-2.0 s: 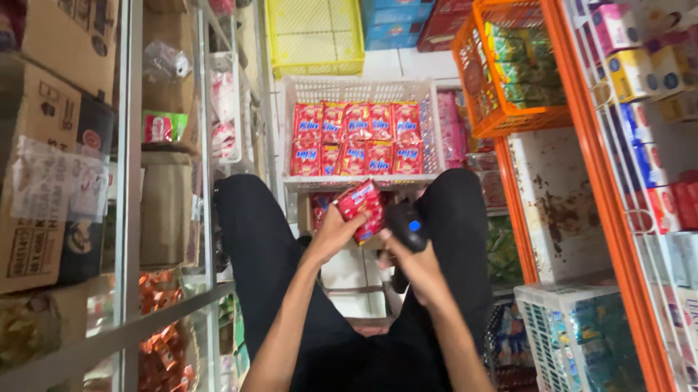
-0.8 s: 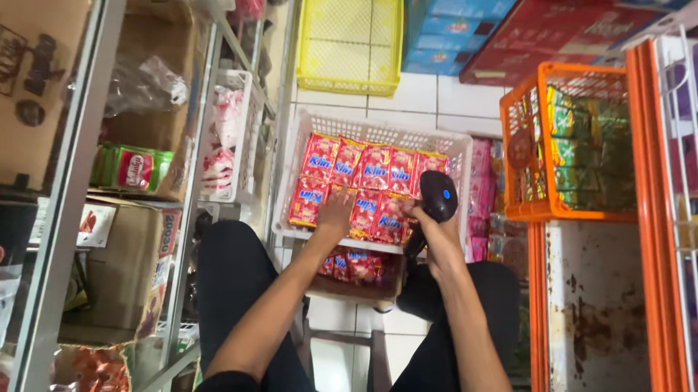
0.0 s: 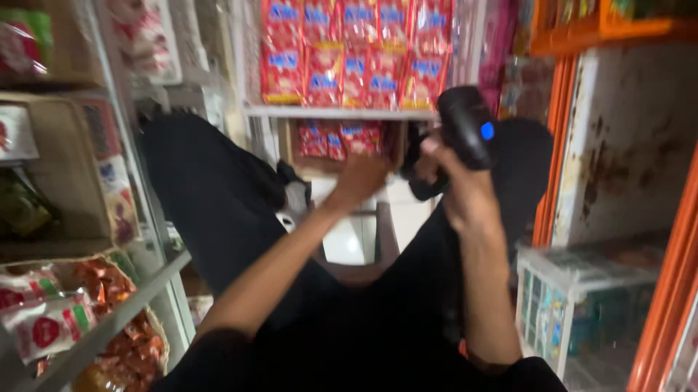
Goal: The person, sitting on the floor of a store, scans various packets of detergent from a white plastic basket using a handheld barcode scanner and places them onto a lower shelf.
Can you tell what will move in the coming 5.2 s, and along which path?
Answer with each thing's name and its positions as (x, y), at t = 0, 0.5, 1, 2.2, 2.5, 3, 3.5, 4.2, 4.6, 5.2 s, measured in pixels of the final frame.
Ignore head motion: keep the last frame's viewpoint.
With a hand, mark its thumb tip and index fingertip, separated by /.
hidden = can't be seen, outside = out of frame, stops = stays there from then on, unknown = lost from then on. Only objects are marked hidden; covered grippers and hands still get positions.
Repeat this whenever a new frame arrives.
black handheld barcode scanner: (466, 128) (398, 184) (417, 208) (351, 255) (391, 220) (488, 201) (403, 182) (370, 214) (359, 182) (373, 224)
red Klin detergent packet: hidden hidden (360, 201) (326, 196) (364, 170) (421, 137) (426, 117) stops
red Klin detergent packet: hidden hidden hidden hidden hidden hidden hidden hidden (345, 181) (345, 116)
left hand: (379, 171)/(379, 168) (351, 148)/(358, 137) (364, 212)/(367, 202) (301, 159)/(371, 149) (351, 141)/(362, 143) (423, 137)/(424, 101) (381, 195)/(385, 186) (327, 154)/(323, 146) (348, 195)/(347, 183) (330, 139)/(336, 134)
right hand: (429, 147)/(434, 139) (379, 196)/(384, 196) (388, 225)/(392, 211) (333, 275)/(339, 275) (360, 232)/(366, 235) (455, 206)/(455, 200) (379, 200)/(388, 184) (386, 226)/(384, 217) (350, 211)/(358, 192) (361, 245)/(368, 240)

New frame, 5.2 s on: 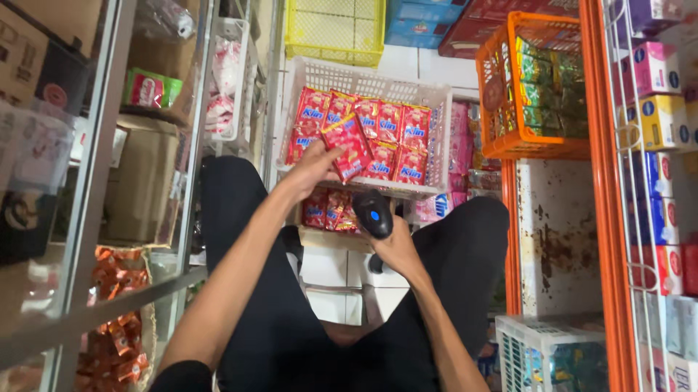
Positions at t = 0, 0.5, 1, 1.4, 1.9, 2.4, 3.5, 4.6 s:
black handheld barcode scanner: (373, 215) (433, 155) (468, 125) (455, 129) (380, 211) (375, 220) (391, 223) (443, 149)
red Klin detergent packet: (349, 147) (385, 179) (410, 106) (413, 117) stops
red Klin detergent packet: hidden hidden hidden hidden hidden hidden (338, 206) (393, 113)
left hand: (345, 145)/(347, 147) (407, 147)/(406, 152) (424, 90)/(415, 82) (391, 119)/(391, 105) (343, 191)/(337, 185) (327, 202)/(325, 196) (355, 176)/(356, 198) (394, 115)/(390, 99)
right hand: (363, 231)/(368, 229) (408, 166)/(415, 161) (444, 133)/(449, 135) (430, 133)/(446, 132) (357, 223)/(363, 226) (358, 231)/(363, 234) (364, 226)/(382, 219) (425, 148)/(445, 141)

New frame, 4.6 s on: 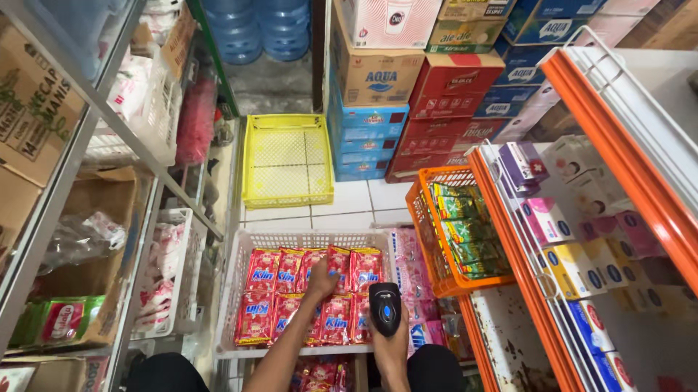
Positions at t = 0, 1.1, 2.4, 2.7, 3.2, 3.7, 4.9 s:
black handheld barcode scanner: (385, 308) (316, 367) outside outside outside (336, 363) (363, 329)
red Klin detergent packet: (338, 268) (321, 295) stops
red Klin detergent packet: hidden hidden (330, 373) (304, 332) (307, 336) (313, 380) (320, 331)
left hand: (339, 269)/(333, 255) (285, 381)/(274, 366) outside (275, 370)/(296, 364) (274, 367)/(300, 354) (313, 362)/(320, 374) (330, 354)/(324, 319)
right hand: (367, 312)/(386, 298) (299, 390)/(304, 369) outside outside outside outside/(316, 366) (353, 343)/(361, 326)

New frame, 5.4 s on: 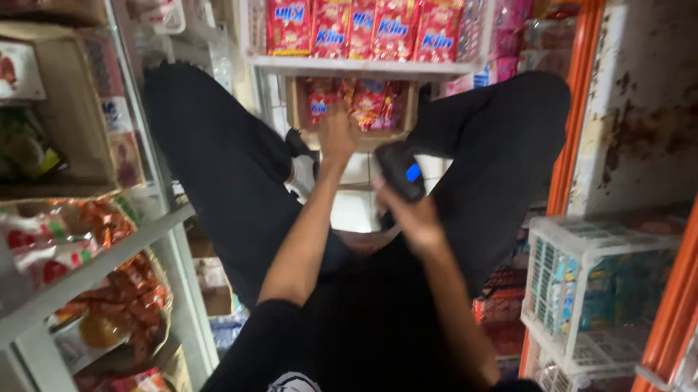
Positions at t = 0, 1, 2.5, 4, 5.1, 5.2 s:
black handheld barcode scanner: (400, 172) (388, 197) (458, 18) (395, 195) stops
red Klin detergent packet: hidden (375, 139) hidden (362, 6) stops
red Klin detergent packet: hidden hidden hidden hidden (367, 137) (374, 105)
left hand: (350, 119)/(344, 109) (368, 128)/(377, 125) (398, 60)/(394, 24) (352, 141)/(340, 137) (351, 150)/(358, 145) (351, 129)/(349, 113)
right hand: (374, 181)/(379, 183) (366, 200)/(369, 203) (440, 47)/(481, 13) (374, 203)/(382, 203) (369, 191)/(379, 192) (367, 197)/(377, 193)

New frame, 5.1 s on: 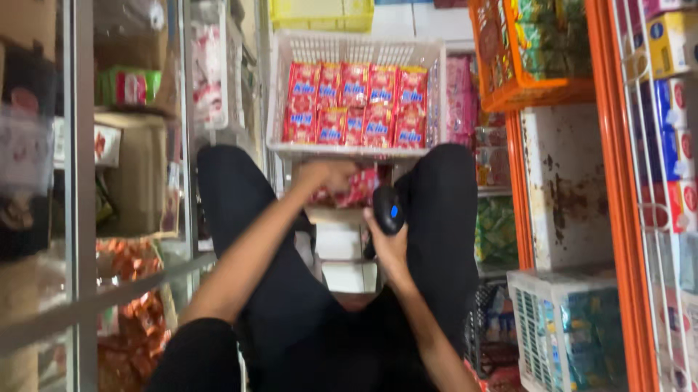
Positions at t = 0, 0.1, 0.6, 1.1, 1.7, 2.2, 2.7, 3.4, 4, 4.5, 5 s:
black handheld barcode scanner: (387, 210) (389, 206) (383, 192) (392, 186) (426, 160) (405, 161) (395, 171) (387, 214) (378, 201) (371, 204) (387, 201)
red Klin detergent packet: (358, 187) (362, 162) (345, 128) (352, 145) (382, 157) (354, 119) (357, 132) (353, 109) stops
red Klin detergent packet: hidden hidden hidden hidden hidden hidden hidden hidden hidden (355, 179) (344, 169)
left hand: (346, 193)/(351, 189) (348, 169)/(345, 159) (342, 127)/(347, 132) (348, 146)/(353, 145) (369, 172)/(362, 104) (360, 123)/(336, 89) (360, 148)/(364, 128) (349, 188)/(346, 181) (335, 176)/(318, 162) (348, 176)/(348, 168) (341, 147)/(346, 144)
right hand: (366, 213)/(375, 215) (366, 211)/(374, 210) (362, 203)/(367, 207) (367, 195)/(371, 199) (391, 168)/(406, 165) (377, 164)/(383, 161) (371, 179)/(374, 182) (367, 222)/(369, 222) (361, 213)/(362, 218) (353, 216)/(350, 219) (365, 214)/(371, 222)

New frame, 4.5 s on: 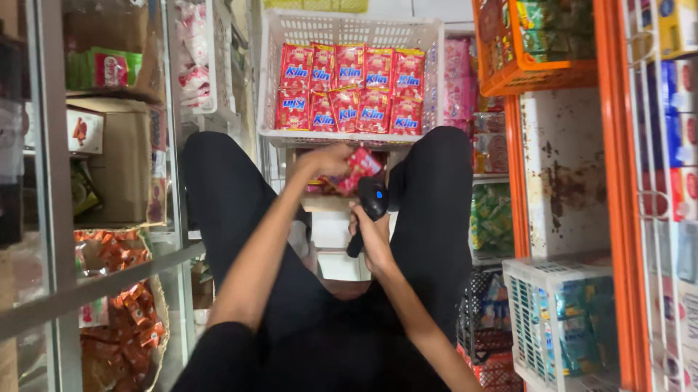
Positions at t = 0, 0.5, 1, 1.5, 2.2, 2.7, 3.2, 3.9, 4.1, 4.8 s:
black handheld barcode scanner: (372, 197) (387, 193) (410, 153) (409, 80) (437, 81) (437, 85) (438, 88) (406, 187) (403, 206) (379, 199)
red Klin detergent packet: (356, 171) (351, 138) (361, 165) (359, 91) (345, 64) (332, 73) stops
left hand: (350, 169)/(350, 160) (342, 138)/(347, 135) (364, 159)/(374, 145) (359, 87)/(346, 71) (362, 79)/(355, 52) (356, 77)/(342, 51) (356, 78)/(332, 53) (357, 165)/(340, 151) (360, 160)/(348, 157) (340, 182)/(342, 181)
right hand: (353, 209)/(350, 212) (364, 206)/(370, 214) (400, 140)/(393, 156) (380, 99)/(387, 96) (407, 96)/(413, 93) (408, 102)/(410, 99) (410, 105)/(414, 102) (387, 200)/(388, 199) (383, 219)/(384, 220) (361, 210)/(366, 215)

